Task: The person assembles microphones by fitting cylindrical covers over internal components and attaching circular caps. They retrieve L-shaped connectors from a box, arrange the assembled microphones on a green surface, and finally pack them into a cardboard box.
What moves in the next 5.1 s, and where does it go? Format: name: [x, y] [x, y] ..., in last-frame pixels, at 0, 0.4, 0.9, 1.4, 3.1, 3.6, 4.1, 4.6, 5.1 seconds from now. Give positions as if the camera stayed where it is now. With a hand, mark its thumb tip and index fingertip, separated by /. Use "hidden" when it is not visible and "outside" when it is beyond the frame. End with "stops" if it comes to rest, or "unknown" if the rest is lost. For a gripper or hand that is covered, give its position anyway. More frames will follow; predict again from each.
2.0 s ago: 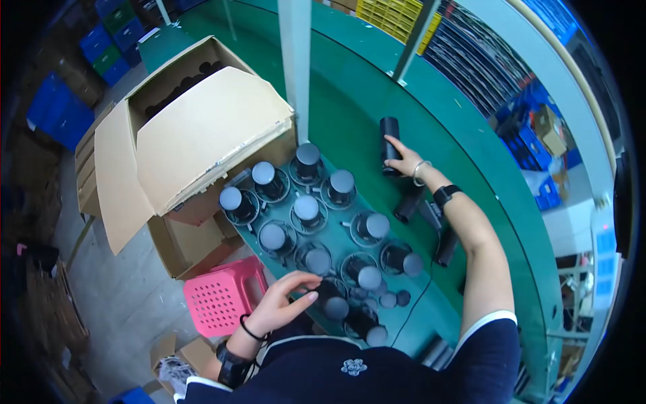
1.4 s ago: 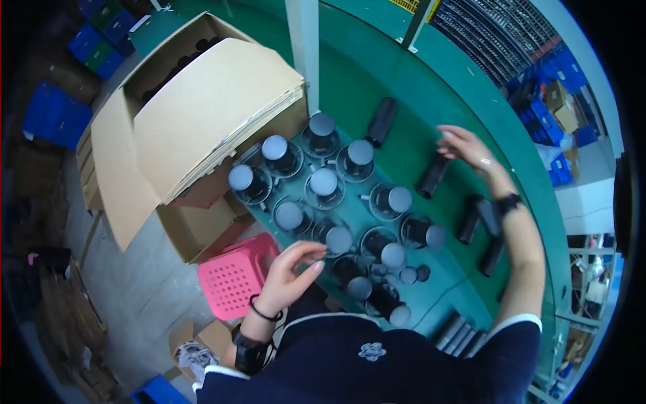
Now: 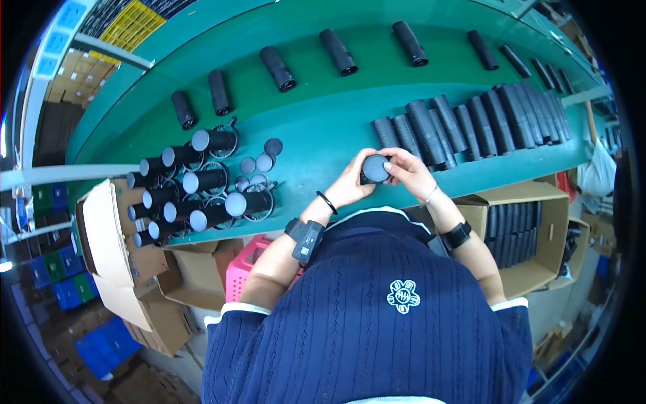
black cylindrical microphone tube: [376, 170] [367, 161] [353, 136] [325, 134] [328, 117] stops
black cylindrical microphone tube: [425, 132] [425, 132] [425, 132] [424, 126] [426, 94] [460, 116] [477, 113] [466, 80] [443, 82]
black cylindrical microphone tube: [386, 135] [386, 135] [386, 135] [386, 135] [386, 135] [386, 135] [386, 135] [386, 135] [387, 155]
left hand: [375, 187]/[375, 153] [378, 161]/[365, 142] [366, 131]/[342, 116] [328, 113]/[309, 113] [346, 136]/[326, 137] [427, 142]/[422, 105] [438, 141]/[419, 109] [378, 146]/[357, 133] [380, 151]/[356, 132]
right hand: [387, 166]/[379, 156] [407, 147]/[406, 134] [425, 144]/[427, 118] [412, 133]/[408, 113] [421, 106]/[420, 77] [455, 135]/[435, 100] [444, 134]/[430, 106] [423, 99]/[428, 70] [417, 96]/[424, 69]

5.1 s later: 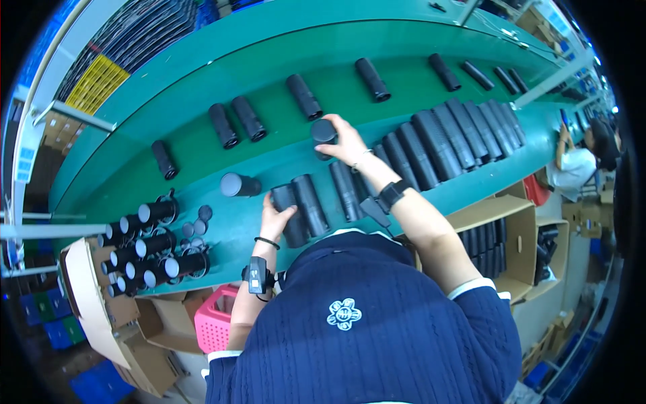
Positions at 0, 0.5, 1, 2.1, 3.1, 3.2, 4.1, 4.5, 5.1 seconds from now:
black cylindrical microphone tube: [324, 137] [318, 138] [353, 75] [406, 80] stops
black cylindrical microphone tube: [290, 215] [282, 211] [280, 206] [288, 212] [290, 210] [289, 204] [333, 132] [303, 140] [311, 150]
black cylindrical microphone tube: [310, 205] [310, 205] [310, 205] [310, 205] [310, 205] [310, 205] [310, 205] [306, 206] [293, 195]
left hand: [295, 207]/[273, 190] [294, 219]/[271, 190] [291, 211]/[271, 191] [303, 218]/[290, 199] [302, 229]/[285, 192] [297, 225]/[278, 189] [288, 186]/[287, 187] [304, 202]/[290, 175] [300, 212]/[276, 183]
right hand: [320, 149]/[325, 119] [315, 154]/[321, 124] [351, 88]/[365, 68] [297, 201]/[292, 198] [313, 214]/[293, 188] [317, 204]/[294, 183] [324, 165]/[328, 136] [307, 161]/[309, 133] [307, 167]/[306, 131]

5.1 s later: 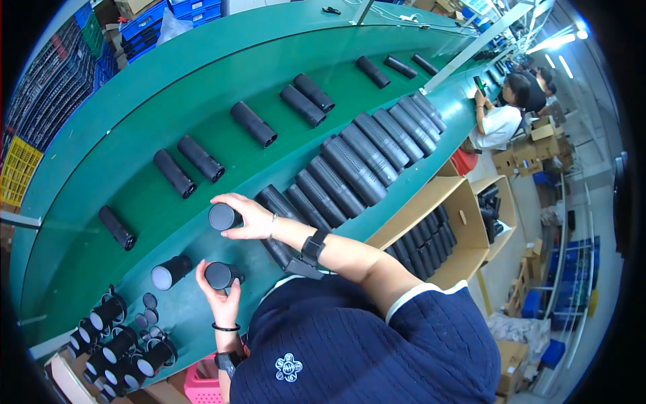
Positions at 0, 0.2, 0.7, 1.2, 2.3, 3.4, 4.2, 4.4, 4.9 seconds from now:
black cylindrical microphone tube: [223, 276] [222, 274] [231, 287] [237, 296] [235, 304] [147, 291] [144, 290] [139, 293] [139, 293]
black cylindrical microphone tube: [280, 254] [280, 254] [280, 254] [280, 254] [280, 254] [276, 240] [276, 239] [268, 253] [227, 298]
left hand: [237, 282]/[203, 261] [230, 278]/[213, 262] [235, 283]/[213, 269] [237, 283]/[211, 262] [264, 290]/[238, 267] [150, 280]/[131, 280] [163, 290]/[135, 295] [182, 304]/[175, 303] [225, 281]/[231, 267]
right hand: [228, 236]/[215, 199] [229, 235]/[220, 191] [223, 281]/[215, 278] [217, 273]/[219, 275] [247, 272]/[236, 267] [280, 249]/[266, 237] [287, 252]/[274, 255] [284, 259]/[267, 263] [250, 279]/[227, 271]

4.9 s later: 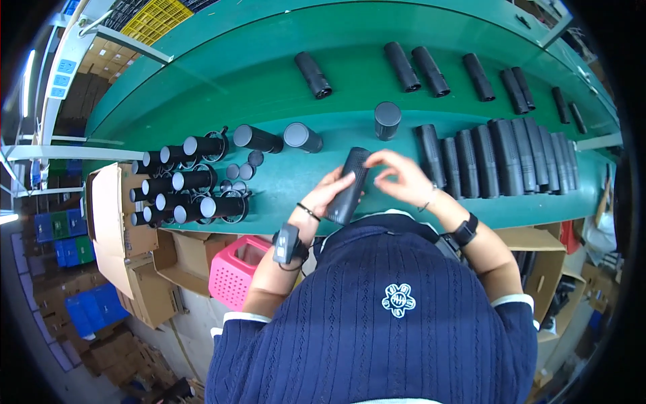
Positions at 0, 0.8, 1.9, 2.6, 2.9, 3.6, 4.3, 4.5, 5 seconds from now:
black cylindrical microphone tube: [303, 138] [303, 138] [303, 138] [303, 138] [303, 138] [309, 137] [221, 84] [225, 83] [227, 93]
black cylindrical microphone tube: [257, 139] [257, 139] [253, 140] [252, 74] stops
black cylindrical microphone tube: [348, 186] [367, 185] [379, 182] [389, 192] [388, 191] [394, 189] stops
left hand: [354, 172]/[360, 168] [377, 195]/[369, 169] [282, 146]/[246, 147] [272, 90]/[256, 89] [268, 89]/[247, 88] [327, 152]/[304, 124] [229, 86]/[216, 85] [236, 92]/[215, 89] [237, 100]/[216, 96]
right hand: [380, 183]/[367, 161] [380, 178]/[370, 172] [390, 209]/[385, 180] [392, 219]/[401, 194] [391, 216]/[400, 192] [397, 213]/[405, 191] [400, 216]/[409, 192] [399, 219]/[410, 197] [396, 221]/[408, 200]

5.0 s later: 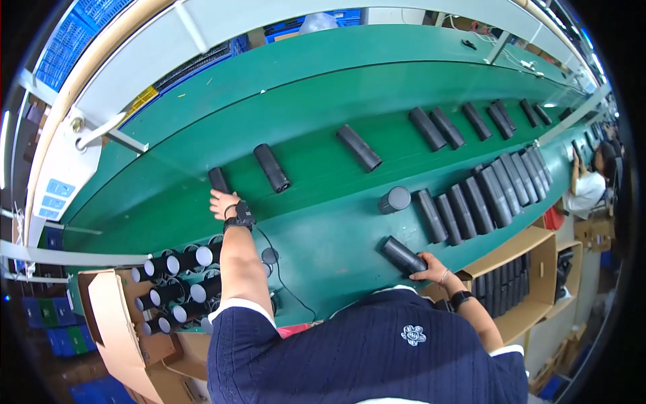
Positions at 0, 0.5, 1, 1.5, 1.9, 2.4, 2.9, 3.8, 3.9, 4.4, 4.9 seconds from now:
black cylindrical microphone tube: [220, 186] [244, 180] stops
black cylindrical microphone tube: [395, 200] [395, 200] [395, 200] [395, 200] [395, 200] [396, 200] [339, 253] [386, 242] [387, 243] [395, 262] [380, 262]
black cylindrical microphone tube: [404, 257] [341, 238] [192, 191] [194, 194] [207, 184] [230, 206] stops
left hand: [234, 194]/[212, 191] [360, 246]/[356, 233] [219, 190]/[201, 198] [194, 205]/[189, 205] [219, 183]/[208, 177] [402, 217]/[391, 183] [344, 257]/[324, 239] [384, 243]/[378, 219] [385, 244]/[379, 219] [397, 279]/[399, 247] [379, 260]/[377, 248]
right hand: [412, 279]/[416, 258] [361, 262]/[359, 232] [406, 272]/[406, 264] [413, 274]/[416, 267] [410, 277]/[414, 270] [409, 254]/[412, 254] [403, 175]/[409, 169] [409, 403]/[412, 403] outside [430, 285]/[432, 287] [393, 256]/[394, 261]

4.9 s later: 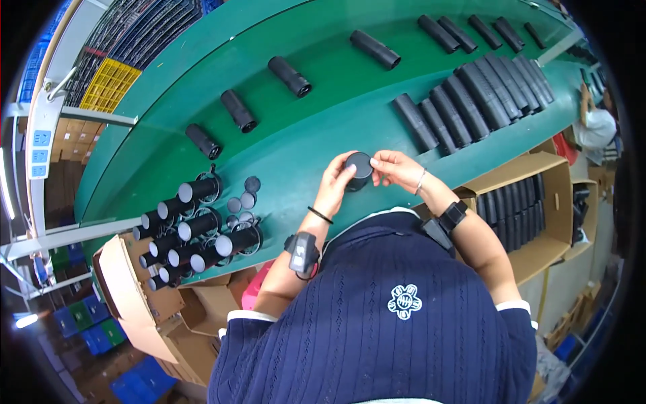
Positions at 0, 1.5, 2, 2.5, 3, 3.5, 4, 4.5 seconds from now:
black cylindrical microphone tube: [357, 170] [185, 141] [186, 154] [193, 142] stops
black cylindrical microphone tube: [203, 141] [203, 141] [203, 141] [215, 119] [219, 113] stops
left hand: [356, 168]/[354, 156] [201, 144]/[180, 154] [202, 151]/[181, 153] [230, 126]/[204, 116] [358, 141]/[359, 135] [492, 207]/[487, 206] [450, 200]/[436, 208] [457, 203]/[443, 207]
right hand: [371, 161]/[375, 168] [402, 187]/[400, 183] [402, 189]/[402, 185] [405, 199]/[404, 194] [500, 266]/[498, 269] [483, 248]/[481, 254] [501, 209]/[506, 205] [503, 200]/[507, 196]

